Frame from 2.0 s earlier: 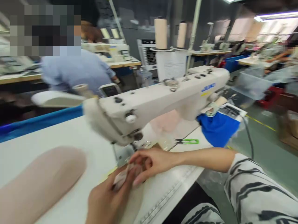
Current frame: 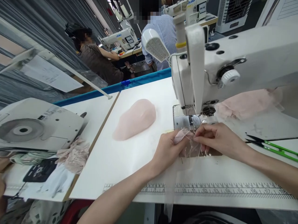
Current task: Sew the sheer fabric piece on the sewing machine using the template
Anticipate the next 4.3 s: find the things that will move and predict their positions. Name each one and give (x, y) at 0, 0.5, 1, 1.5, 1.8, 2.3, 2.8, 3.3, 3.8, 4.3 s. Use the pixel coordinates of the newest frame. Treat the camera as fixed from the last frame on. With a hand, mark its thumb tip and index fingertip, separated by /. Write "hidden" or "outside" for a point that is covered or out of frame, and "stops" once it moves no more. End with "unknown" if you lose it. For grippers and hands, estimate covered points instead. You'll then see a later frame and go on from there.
sheer pale pink fabric piece: (184, 148) (186, 150) (186, 149) (185, 151) (189, 152) (191, 162) (190, 143) (195, 143) (194, 141) (194, 139)
left hand: (191, 137)/(191, 140) (188, 138)/(188, 142) (190, 138)/(188, 142) (188, 138)/(186, 142) (194, 146)/(192, 138) (202, 161)/(201, 154) (191, 145)/(186, 126) (188, 144)/(195, 138) (189, 139)/(194, 133) (189, 136)/(193, 130)
right hand: (195, 139)/(197, 142) (193, 141)/(194, 139) (195, 141)/(193, 140) (195, 142)/(192, 142) (201, 141)/(196, 145) (209, 161)/(200, 160) (200, 135)/(198, 139) (196, 128)/(199, 131) (202, 133)/(195, 128) (201, 131)/(196, 126)

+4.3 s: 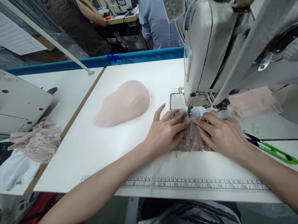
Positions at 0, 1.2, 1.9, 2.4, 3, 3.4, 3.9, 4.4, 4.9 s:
sheer pale pink fabric piece: (192, 133) (189, 133) (195, 129) (192, 122) (188, 128) (188, 127) (188, 126) (190, 120) (189, 118)
left hand: (186, 129)/(192, 124) (195, 147)/(188, 141) (186, 126)/(189, 126) (192, 125)/(182, 132) (189, 143)/(192, 139) (186, 146)/(193, 138) (186, 145)/(193, 136) (185, 133)/(190, 125) (186, 136)/(192, 130)
right hand: (201, 125)/(194, 119) (204, 135)/(192, 129) (208, 127)/(200, 127) (206, 119)/(201, 122) (203, 136)/(198, 140) (204, 136)/(196, 139) (205, 135)/(197, 138) (202, 125)/(197, 129) (200, 125)/(194, 127)

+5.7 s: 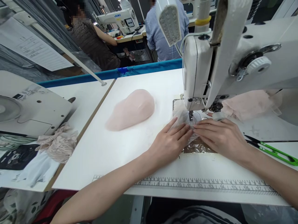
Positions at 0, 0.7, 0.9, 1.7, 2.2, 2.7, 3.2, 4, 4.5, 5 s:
sheer pale pink fabric piece: (190, 123) (188, 119) (188, 118) (188, 116) (186, 115) (188, 116) (187, 129) (193, 127) (191, 126) (192, 125)
left hand: (187, 139)/(194, 131) (187, 134)/(192, 127) (186, 134)/(192, 126) (184, 130)/(191, 124) (184, 128)/(191, 122) (192, 135)/(189, 120) (181, 130)/(187, 126) (184, 128)/(191, 127) (180, 131)/(192, 126) (181, 131)/(192, 125)
right hand: (200, 130)/(194, 132) (201, 128)/(195, 129) (200, 128)/(195, 127) (201, 127)/(194, 125) (202, 124)/(195, 122) (202, 124)/(194, 120) (200, 135)/(188, 135) (202, 129)/(196, 121) (197, 128)/(195, 117) (197, 127)/(196, 116)

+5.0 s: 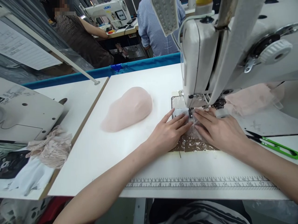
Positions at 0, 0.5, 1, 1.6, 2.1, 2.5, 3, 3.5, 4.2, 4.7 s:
sheer pale pink fabric piece: (192, 123) (194, 123) (192, 122) (192, 121) (191, 120) (191, 119) (190, 117) (187, 113) (190, 136) (178, 157)
left hand: (181, 129)/(192, 123) (187, 128)/(191, 122) (186, 131)/(190, 124) (186, 131)/(191, 123) (191, 134)/(192, 124) (190, 132)/(191, 122) (191, 130)/(189, 116) (191, 127)/(187, 110) (190, 140)/(196, 134) (173, 133)/(156, 149)
right hand: (198, 125)/(196, 113) (196, 141)/(197, 127) (203, 131)/(196, 133) (203, 130)/(195, 132) (203, 129)/(195, 128) (202, 130)/(196, 130) (198, 131)/(194, 125) (197, 126)/(193, 119) (203, 149)/(199, 151) (196, 166)/(187, 151)

